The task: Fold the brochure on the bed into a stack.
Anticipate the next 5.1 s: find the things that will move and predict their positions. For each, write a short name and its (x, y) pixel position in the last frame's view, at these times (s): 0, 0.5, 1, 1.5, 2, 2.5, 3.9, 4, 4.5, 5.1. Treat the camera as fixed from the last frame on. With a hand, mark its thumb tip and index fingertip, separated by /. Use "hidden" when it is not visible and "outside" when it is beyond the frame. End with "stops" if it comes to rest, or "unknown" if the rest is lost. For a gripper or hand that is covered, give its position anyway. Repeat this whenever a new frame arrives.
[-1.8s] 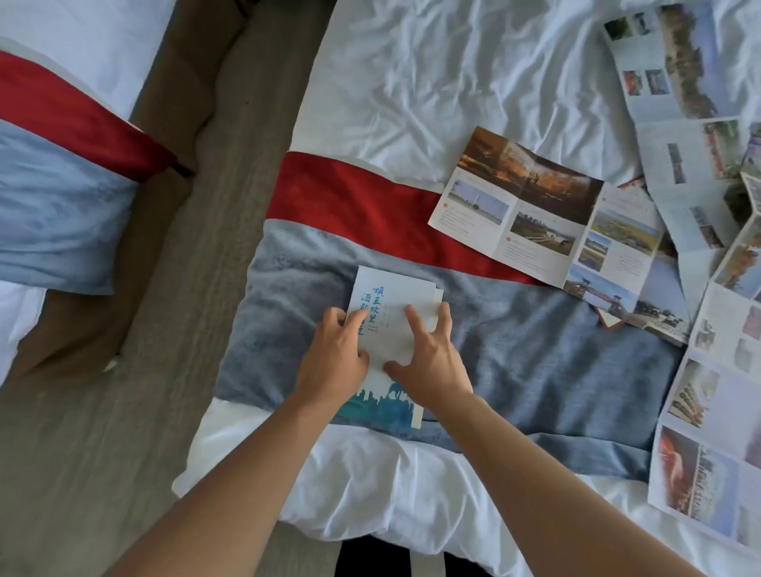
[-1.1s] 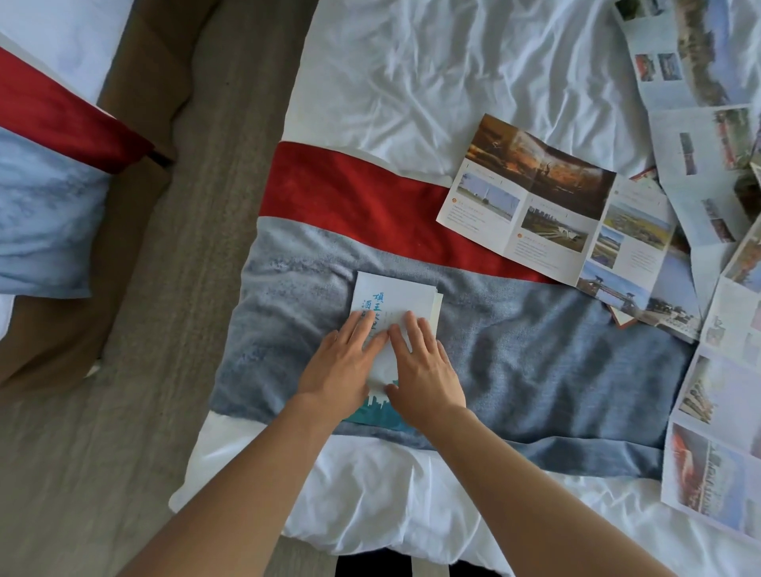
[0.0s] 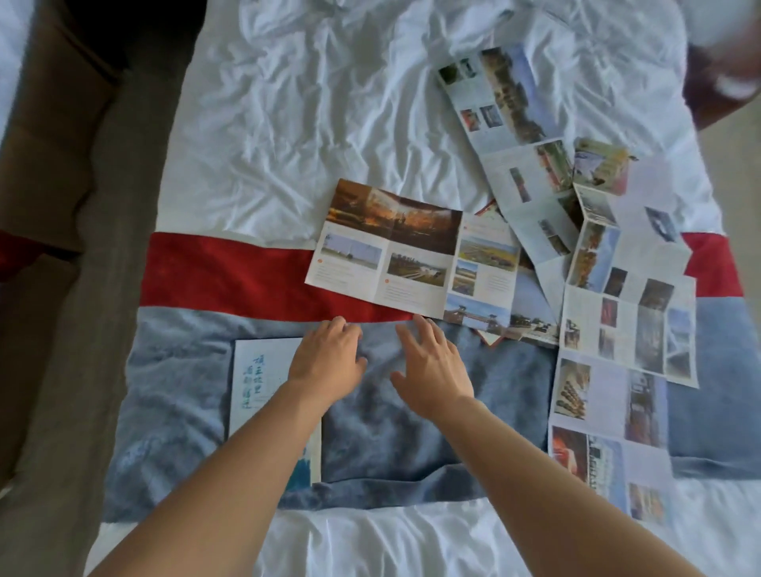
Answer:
pink brochure with red monument cover: (430, 259) (430, 259) (427, 258) (454, 261) (442, 275) (424, 281) (456, 297) (446, 295) (492, 305) (486, 311)
left hand: (368, 354)/(360, 332) (380, 307)/(364, 285) (348, 284)/(321, 255) (390, 285)/(401, 285) (397, 286)/(397, 284) (357, 293)/(363, 292) (399, 303)/(409, 306) (393, 306)/(403, 306) (476, 311)/(477, 312) (465, 311)/(467, 310)
right hand: (393, 366)/(402, 318) (424, 334)/(427, 292) (416, 327)/(413, 292) (450, 294)/(464, 268) (448, 290)/(459, 271) (468, 279)/(492, 276) (522, 288)/(534, 278) (514, 287)/(519, 282) (580, 287)/(547, 296) (538, 305)/(530, 305)

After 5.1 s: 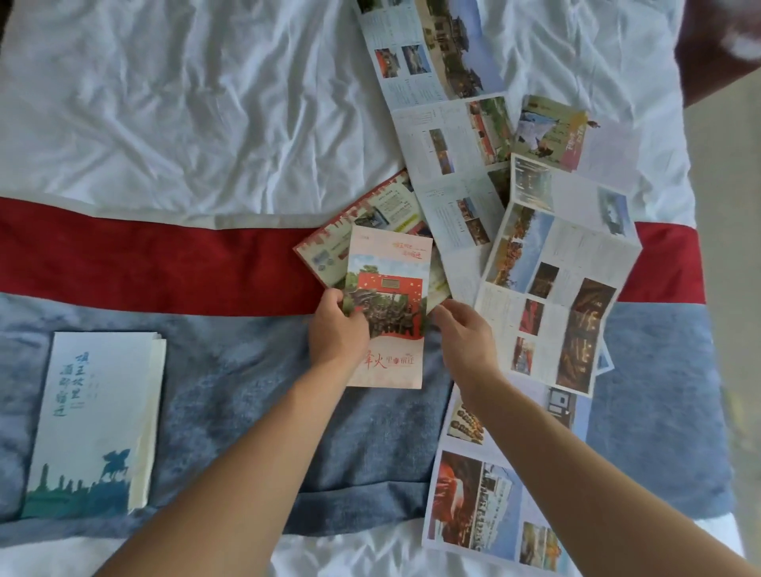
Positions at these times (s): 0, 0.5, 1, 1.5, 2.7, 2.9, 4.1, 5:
pink brochure with red monument cover: (388, 307) (298, 307) (112, 390) (89, 428) (92, 415) stops
red fire safety leaflet: (369, 224) (369, 224) (369, 224) (369, 224) (369, 224) (369, 224) (395, 252) (371, 245)
left hand: (352, 308)/(354, 306) (257, 318)/(249, 287) (66, 412)/(59, 362) (50, 448)/(41, 399) (88, 463)/(100, 410) (74, 449)/(92, 415) (351, 264)/(345, 261) (329, 254)/(306, 252)
right hand: (437, 306)/(434, 304) (315, 321)/(339, 255) (149, 399)/(140, 331) (122, 433)/(116, 370) (97, 466)/(103, 392) (108, 452)/(117, 382) (401, 322)/(413, 279) (402, 277)/(405, 259)

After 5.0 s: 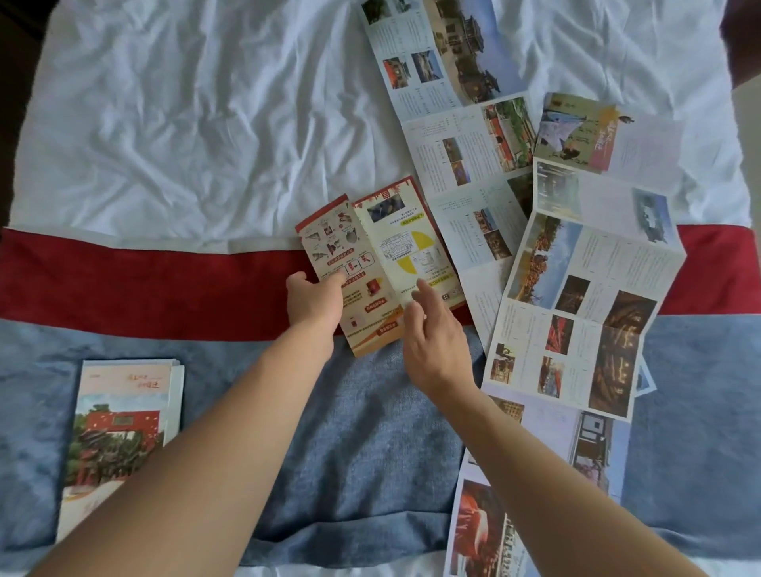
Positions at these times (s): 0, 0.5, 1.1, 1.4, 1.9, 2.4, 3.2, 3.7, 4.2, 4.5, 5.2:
red fire safety leaflet: (380, 265) (318, 275) (297, 317) (295, 354) (199, 424) (79, 438) (106, 464) (122, 458) (135, 434) stops
left hand: (337, 276)/(316, 273) (253, 285)/(265, 273) (260, 296)/(254, 302) (281, 338)/(267, 313) (165, 408)/(169, 398) (34, 431)/(74, 439) (68, 470)/(64, 450) (94, 485)/(77, 438) (113, 484)/(114, 434) (99, 474)/(103, 438) (340, 416)/(333, 367)
right hand: (412, 301)/(416, 278) (373, 291)/(406, 264) (339, 340)/(340, 333) (296, 365)/(295, 359) (205, 424)/(194, 427) (70, 440)/(52, 427) (106, 490)/(115, 450) (122, 497)/(125, 450) (120, 494)/(137, 445) (127, 477)/(136, 452) (369, 430)/(376, 388)

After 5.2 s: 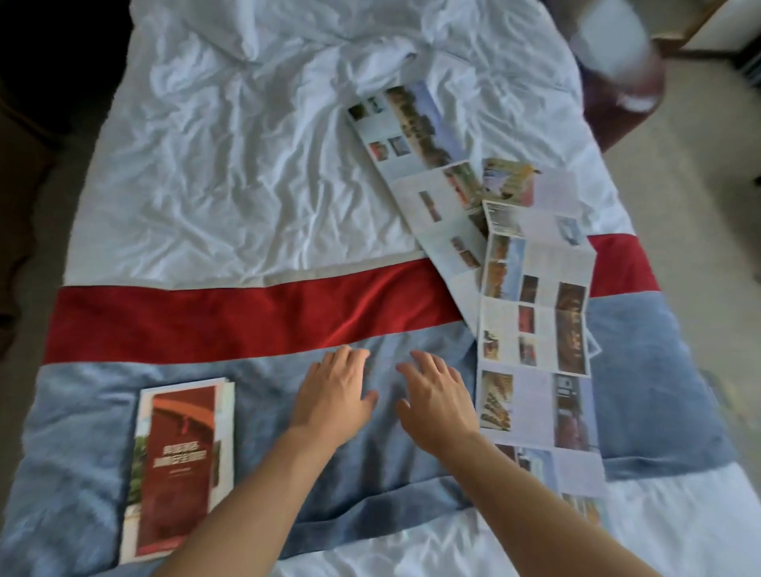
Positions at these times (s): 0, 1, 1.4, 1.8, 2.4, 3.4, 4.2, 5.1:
long lilac brochure with barrel building cover: (537, 333) (537, 333) (537, 336) (543, 312) (532, 300) (515, 311) (519, 339) (507, 339)
left hand: (378, 387)/(367, 353) (457, 444)/(505, 398) (506, 448)/(496, 416) (483, 411)/(476, 417) (483, 372)/(455, 334) (465, 378)/(466, 374) (462, 350)/(468, 349) (454, 383)/(456, 332)
right hand: (401, 398)/(400, 367) (545, 434)/(551, 396) (559, 412)/(562, 388) (593, 367)/(588, 397) (612, 362)/(577, 377) (577, 403)/(592, 366) (578, 378)/(594, 348) (559, 389)/(560, 381)

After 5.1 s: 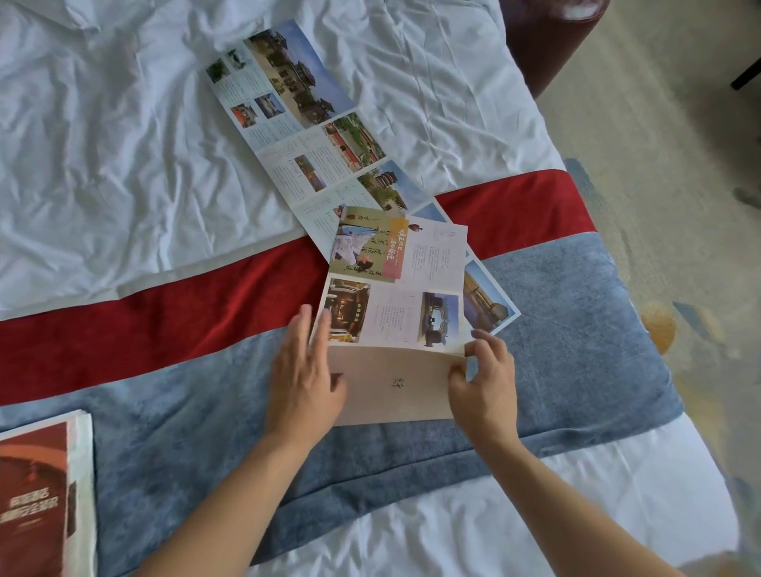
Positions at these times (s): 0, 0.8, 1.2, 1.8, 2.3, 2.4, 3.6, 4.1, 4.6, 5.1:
long lilac brochure with barrel building cover: (395, 319) (401, 362) (421, 328) (380, 330) (350, 332) (337, 327) (47, 511) (10, 523) (28, 513) (31, 513)
long pale green brochure with temple photos: (333, 173) (333, 173) (333, 173) (336, 199) (336, 203) (332, 202) (357, 203) stops
left hand: (340, 378)/(331, 320) (348, 363)/(337, 313) (364, 366)/(343, 319) (368, 395)/(374, 340) (346, 378)/(348, 369) (325, 356)/(322, 355) (0, 509)/outside outside (8, 525)/outside (38, 518)/(21, 475)
right hand: (458, 368)/(456, 361) (469, 342)/(469, 325) (468, 361)/(499, 344) (426, 360)/(444, 344) (439, 350)/(468, 340) (429, 339)/(470, 319) (83, 460)/(90, 391) (51, 499)/(17, 455) (44, 518)/(39, 466) (42, 540)/(40, 479)

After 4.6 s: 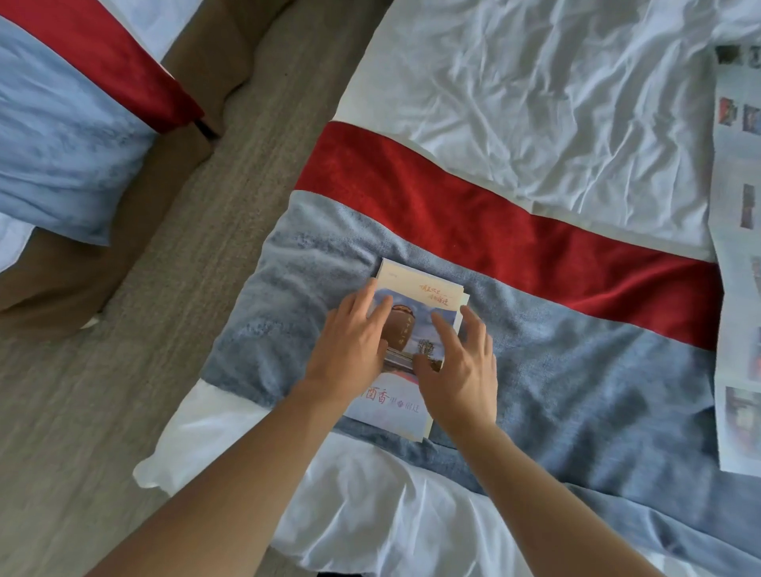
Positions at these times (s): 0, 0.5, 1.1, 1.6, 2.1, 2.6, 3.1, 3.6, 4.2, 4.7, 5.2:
long pale green brochure with temple photos: (740, 262) (740, 262) (740, 262) (740, 262) (740, 262) (748, 261) (704, 247) (687, 254) (705, 266) (735, 319) (714, 320)
left hand: (383, 344)/(390, 299) (393, 352)/(396, 309) (493, 330)/(494, 286) (651, 380)/(661, 333) (696, 411)/(760, 387) (740, 433)/outside (722, 343)/(703, 346) (667, 342)/(663, 289) (723, 361)/(748, 335) outside (707, 358)/(696, 317)
right hand: (417, 360)/(433, 317) (396, 373)/(412, 323) (525, 351)/(541, 325) (731, 424)/(748, 401) outside outside outside outside outside outside outside

